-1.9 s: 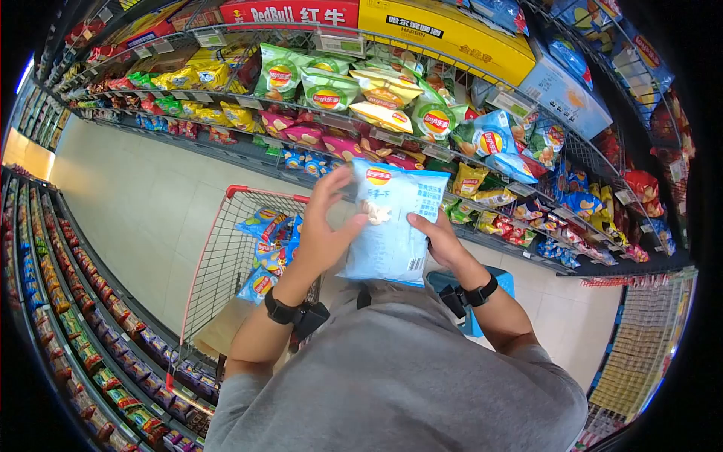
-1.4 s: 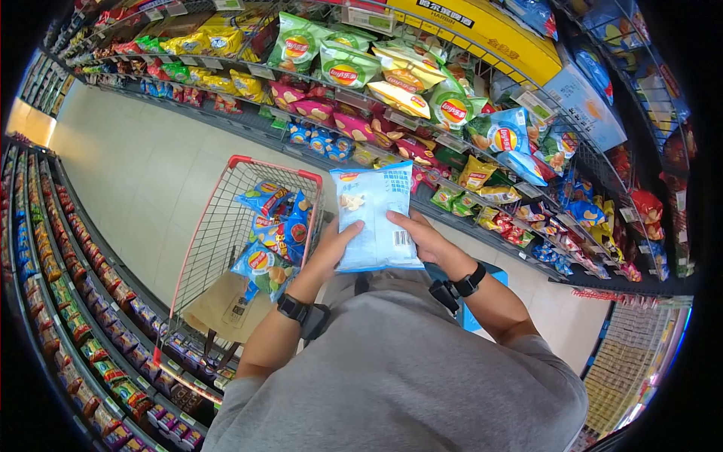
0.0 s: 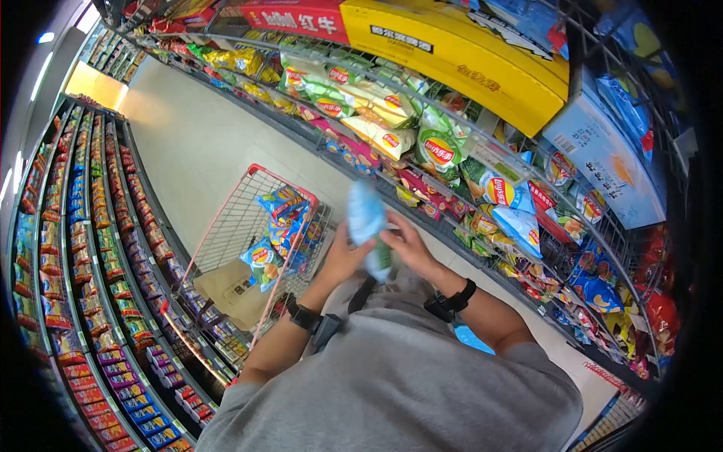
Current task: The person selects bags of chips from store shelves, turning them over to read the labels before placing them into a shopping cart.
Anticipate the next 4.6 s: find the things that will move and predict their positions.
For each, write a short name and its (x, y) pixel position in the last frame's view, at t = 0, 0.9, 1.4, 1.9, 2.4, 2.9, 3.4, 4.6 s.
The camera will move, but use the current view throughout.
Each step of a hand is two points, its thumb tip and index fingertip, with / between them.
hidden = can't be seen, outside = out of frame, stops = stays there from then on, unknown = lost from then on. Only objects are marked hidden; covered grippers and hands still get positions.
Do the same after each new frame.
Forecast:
light blue Lay's chip bag: (368, 228) (312, 223) (282, 237) (270, 239) (283, 215) stops
light blue Lay's chip bag: (519, 231) (519, 231) (519, 231) (519, 231) (519, 231) (519, 227) (535, 255) (319, 249)
left hand: (371, 242)/(361, 223) (286, 222)/(293, 222) (255, 234)/(263, 237) (259, 237)/(253, 232) (378, 226)/(381, 207) (494, 223)/(504, 210) (510, 246)/(514, 242) (294, 261)/(299, 238)
right hand: (381, 238)/(381, 217) (298, 214)/(302, 219) (259, 227)/(271, 232) (283, 216)/(287, 217) (457, 252)/(457, 245) (531, 265)/(544, 251) (556, 290)/(560, 286) (315, 262)/(327, 244)

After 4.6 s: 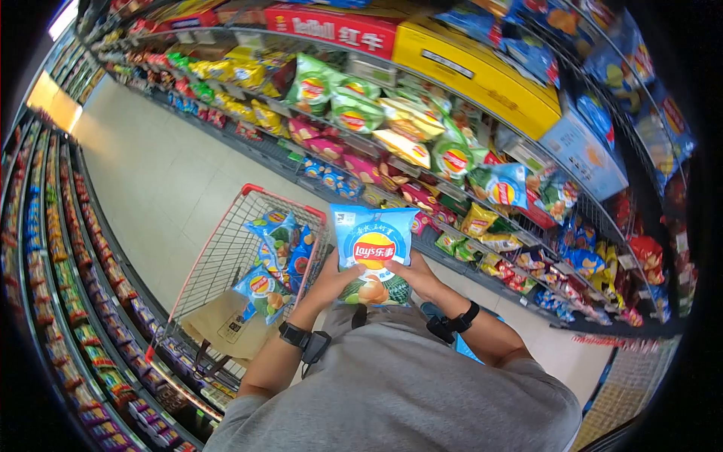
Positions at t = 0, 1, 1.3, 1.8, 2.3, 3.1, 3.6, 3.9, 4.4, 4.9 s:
light blue Lay's chip bag: (374, 254) (323, 277) (354, 284) (440, 296) (488, 281) (477, 302) (470, 310) (467, 313) (477, 304) (468, 297)
left hand: (364, 266)/(357, 244) (308, 278)/(313, 267) (340, 284)/(348, 281) (438, 295)/(434, 290) (484, 302)/(478, 276) (476, 306)/(471, 288) (469, 312)/(461, 294) (466, 316)/(460, 297) (461, 308)/(451, 284) (466, 306)/(456, 285)
right hand: (386, 263)/(385, 247) (326, 282)/(327, 277) (364, 289)/(360, 283) (458, 298)/(443, 296) (490, 302)/(496, 280) (493, 311)/(486, 296) (488, 317)/(479, 304) (484, 318)/(473, 305) (488, 310)/(481, 298) (481, 330)/(485, 305)

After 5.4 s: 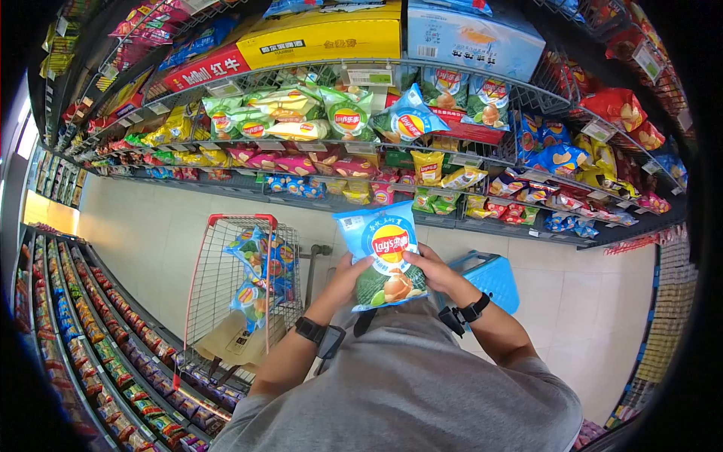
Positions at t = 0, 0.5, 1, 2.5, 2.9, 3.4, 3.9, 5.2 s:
light blue Lay's chip bag: (384, 255) (350, 264) (271, 268) (244, 284) stops
light blue Lay's chip bag: (409, 120) (409, 120) (409, 120) (409, 120) (410, 122) (415, 113) (325, 190) (237, 249)
left hand: (370, 258)/(372, 250) (331, 264)/(335, 260) (248, 267)/(254, 267) (332, 182)/(332, 171) (396, 140)/(398, 128) (379, 131)/(373, 106) (306, 177)/(305, 169) (223, 247)/(232, 239)
right hand: (403, 254)/(394, 247) (352, 255)/(352, 252) (253, 258)/(261, 258) (424, 148)/(432, 139) (437, 129)/(441, 126) (444, 128)/(442, 122) (353, 163)/(352, 159) (234, 244)/(245, 236)

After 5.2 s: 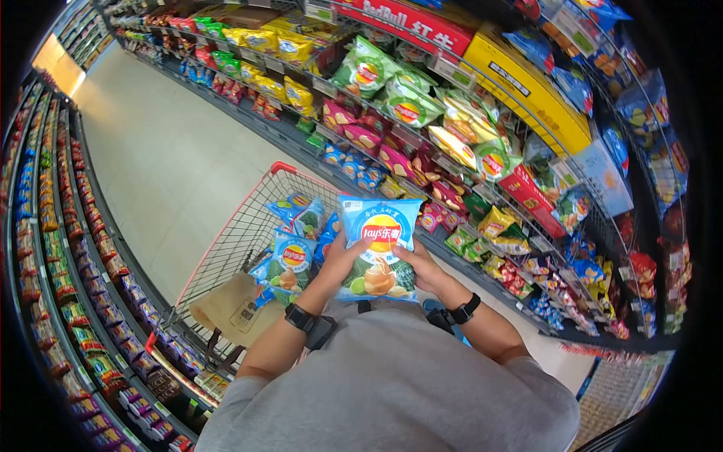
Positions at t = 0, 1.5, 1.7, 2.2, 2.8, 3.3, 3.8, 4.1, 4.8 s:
light blue Lay's chip bag: (380, 247) (407, 241) (403, 243) (397, 248) (398, 248) (400, 238) (326, 237) (311, 262) (294, 266)
left hand: (368, 239)/(364, 229) (391, 251)/(383, 225) (386, 237)/(378, 222) (381, 235)/(375, 229) (382, 238)/(376, 231) (377, 243)/(365, 224) (331, 241)/(326, 232) (305, 260)/(310, 256) (293, 271)/(285, 270)
right hand: (395, 246)/(388, 234) (419, 237)/(416, 226) (417, 239)/(409, 231) (409, 245)/(396, 245) (410, 244)/(397, 245) (407, 244)/(405, 233) (348, 261)/(346, 232) (328, 255)/(327, 250) (320, 270)/(321, 268)

